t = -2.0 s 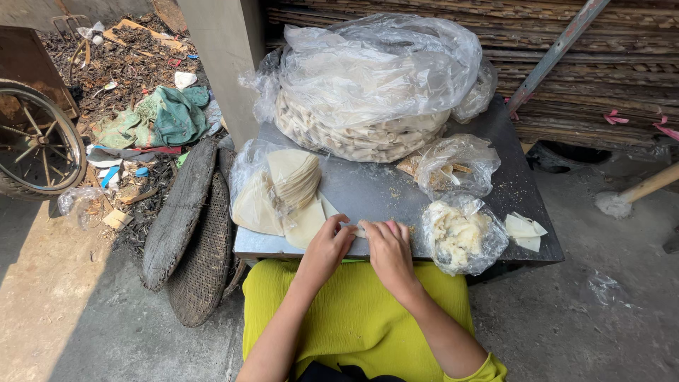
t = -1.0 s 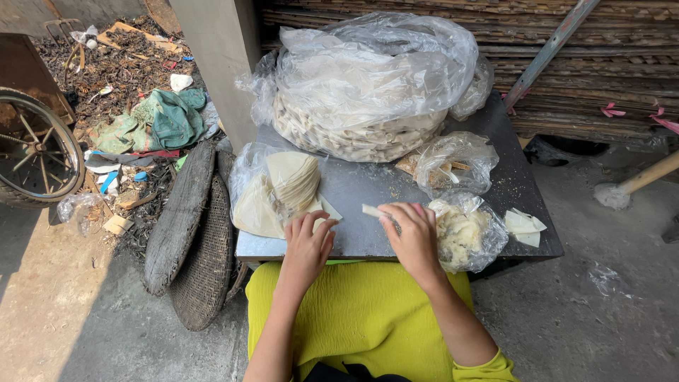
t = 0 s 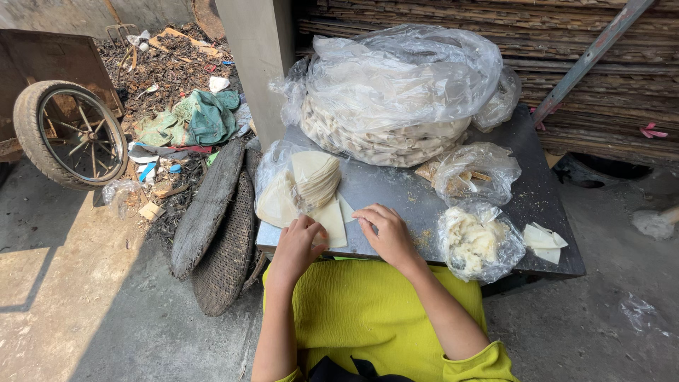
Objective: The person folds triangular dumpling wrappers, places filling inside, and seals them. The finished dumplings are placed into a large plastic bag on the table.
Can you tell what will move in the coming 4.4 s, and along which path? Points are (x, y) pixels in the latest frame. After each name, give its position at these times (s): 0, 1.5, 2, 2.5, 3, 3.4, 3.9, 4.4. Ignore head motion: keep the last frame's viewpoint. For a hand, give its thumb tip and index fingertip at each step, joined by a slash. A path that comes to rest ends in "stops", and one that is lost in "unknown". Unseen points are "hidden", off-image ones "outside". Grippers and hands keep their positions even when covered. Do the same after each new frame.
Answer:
triangular dumpling wrapper: hidden (365, 219) (370, 219) (416, 174) (389, 205) (400, 172) (390, 192) (381, 191)
left hand: (324, 249)/(323, 234) (359, 214)/(358, 213) (359, 215)/(363, 215) (328, 216)/(330, 219) (322, 218)/(326, 223) (324, 213)/(327, 216) (328, 218)/(331, 211) (333, 221)/(334, 212)
right hand: (362, 221)/(357, 216) (369, 221)/(365, 213) (373, 214)/(370, 210) (405, 189)/(406, 183) (410, 195)/(397, 184) (397, 187)/(404, 176) (387, 209)/(392, 206) (383, 204)/(388, 201)

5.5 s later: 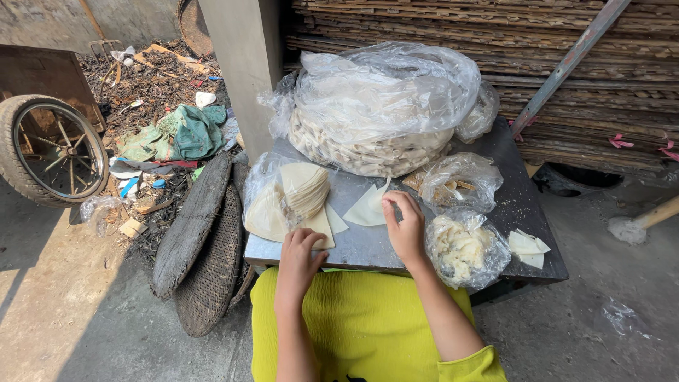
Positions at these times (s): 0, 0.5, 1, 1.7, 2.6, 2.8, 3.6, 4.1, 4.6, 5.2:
triangular dumpling wrapper: hidden hidden hidden hidden (318, 241) (321, 245) (350, 235) (349, 245) (364, 217) (363, 214)
left hand: (324, 253)/(322, 236) (317, 239)/(315, 234) (312, 234)/(310, 228) (306, 236)/(312, 218) (322, 235)/(308, 233) (332, 238)/(315, 244) (355, 249)/(341, 231) (342, 242)/(347, 240) (323, 248)/(321, 232) (314, 251)/(319, 235)
right hand: (386, 203)/(387, 200) (368, 225)/(369, 223) (383, 208)/(374, 205) (382, 205)/(384, 203) (357, 235)/(359, 223) (353, 232)/(353, 216) (358, 234)/(350, 227) (362, 240)/(355, 222) (378, 215)/(381, 210) (368, 230)/(368, 228)

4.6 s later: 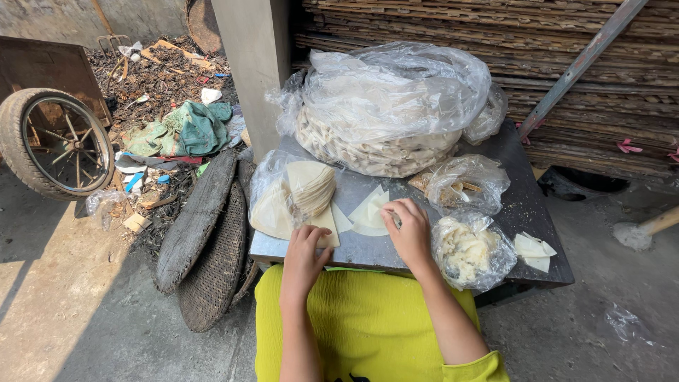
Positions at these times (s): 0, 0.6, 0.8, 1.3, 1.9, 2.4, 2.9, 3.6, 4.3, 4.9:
triangular dumpling wrapper: hidden hidden hidden hidden hidden (320, 223) (341, 246) (361, 230) (369, 231) (369, 230)
left hand: (329, 248)/(327, 232) (320, 251)/(325, 235) (320, 248)/(321, 236) (329, 249)/(325, 235) (323, 238)/(323, 235) (314, 231)/(312, 230) (346, 245)/(343, 240) (346, 245)/(347, 237) (358, 241)/(357, 228) (363, 250)/(361, 234)
right hand: (385, 216)/(387, 211) (374, 231)/(374, 229) (375, 239)/(377, 235) (379, 242)/(378, 235) (378, 249)/(376, 231) (376, 243)/(373, 231) (353, 249)/(349, 231) (384, 230)/(385, 223) (389, 231)/(391, 225) (385, 236)/(386, 231)

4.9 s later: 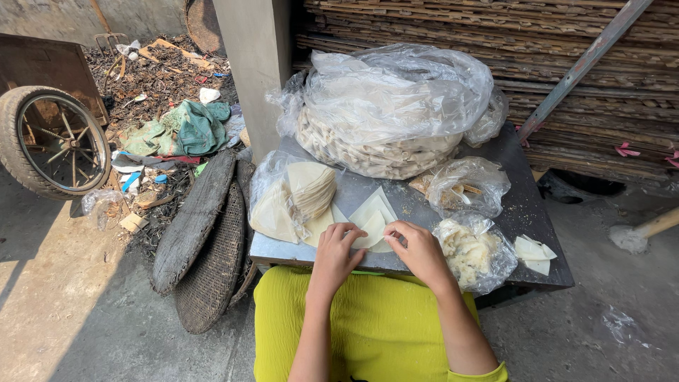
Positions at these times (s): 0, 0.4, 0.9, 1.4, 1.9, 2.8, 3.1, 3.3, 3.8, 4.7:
triangular dumpling wrapper: (372, 232) (373, 237) (377, 243) (380, 248) stops
left hand: (364, 251)/(363, 235) (359, 252)/(359, 248) (361, 260)/(361, 255) (367, 269)/(362, 259) (413, 270)/(411, 255) (435, 282)/(430, 260) (378, 250)/(371, 226) (372, 248)/(356, 221) (377, 251)/(355, 222) (381, 255)/(356, 224)
right hand: (387, 238)/(388, 232) (391, 247)/(394, 243) (396, 256)/(400, 255) (413, 252)/(407, 246) (473, 270)/(460, 241) (480, 258)/(464, 240) (419, 252)/(396, 233) (407, 258)/(379, 235) (406, 245)/(376, 226) (410, 217)/(382, 197)

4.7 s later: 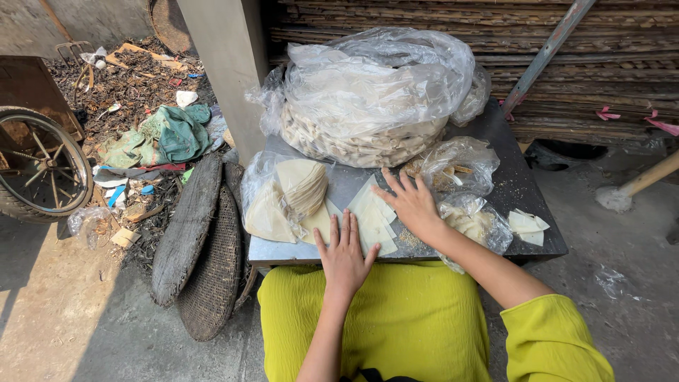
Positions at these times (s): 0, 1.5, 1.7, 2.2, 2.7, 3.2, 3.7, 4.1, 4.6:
left hand: (378, 243)/(349, 214) (378, 243)/(348, 214) (379, 242)/(349, 213) (379, 242)/(349, 213) (379, 243)/(349, 214) (381, 242)/(350, 213) (379, 242)/(349, 213) (378, 241)/(349, 214) (380, 245)/(379, 226)
right hand: (402, 201)/(372, 184) (397, 190)/(368, 171) (404, 193)/(365, 175) (398, 202)/(359, 189) (393, 187)/(362, 170) (413, 193)/(379, 174) (401, 203)/(365, 187) (402, 188)/(373, 171) (451, 261)/(441, 221)

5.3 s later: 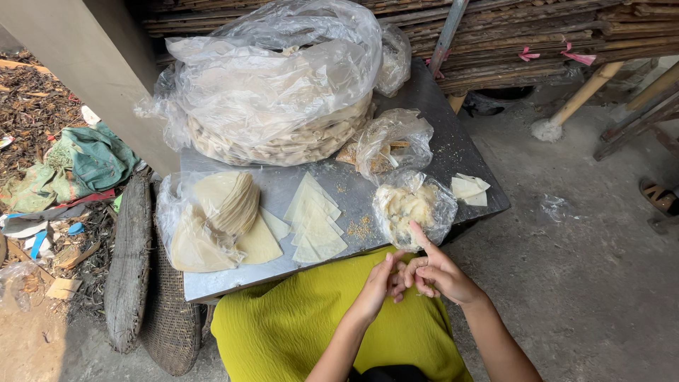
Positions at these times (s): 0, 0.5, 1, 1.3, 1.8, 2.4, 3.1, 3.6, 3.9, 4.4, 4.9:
small white spoon: hidden hidden hidden hidden hidden (398, 141) (404, 132) (414, 136) (415, 157) (343, 223) (334, 221)
left hand: (388, 256)/(408, 255) (396, 256)/(418, 251) (400, 259)/(416, 250) (400, 260)/(418, 250) (404, 266)/(408, 254) (340, 261)/(339, 246) (300, 260)/(295, 246) (301, 254)/(295, 249) (301, 249)/(297, 246) (303, 254)/(297, 240) (301, 255)/(297, 245)
right hand: (418, 269)/(413, 223) (414, 269)/(412, 218) (415, 281)/(415, 231) (425, 286)/(417, 240) (461, 240)/(447, 221) (411, 139)/(403, 135) (412, 126)/(409, 125) (433, 135)/(423, 134) (446, 160)/(433, 159) (370, 216)/(358, 217) (360, 227)/(347, 222)

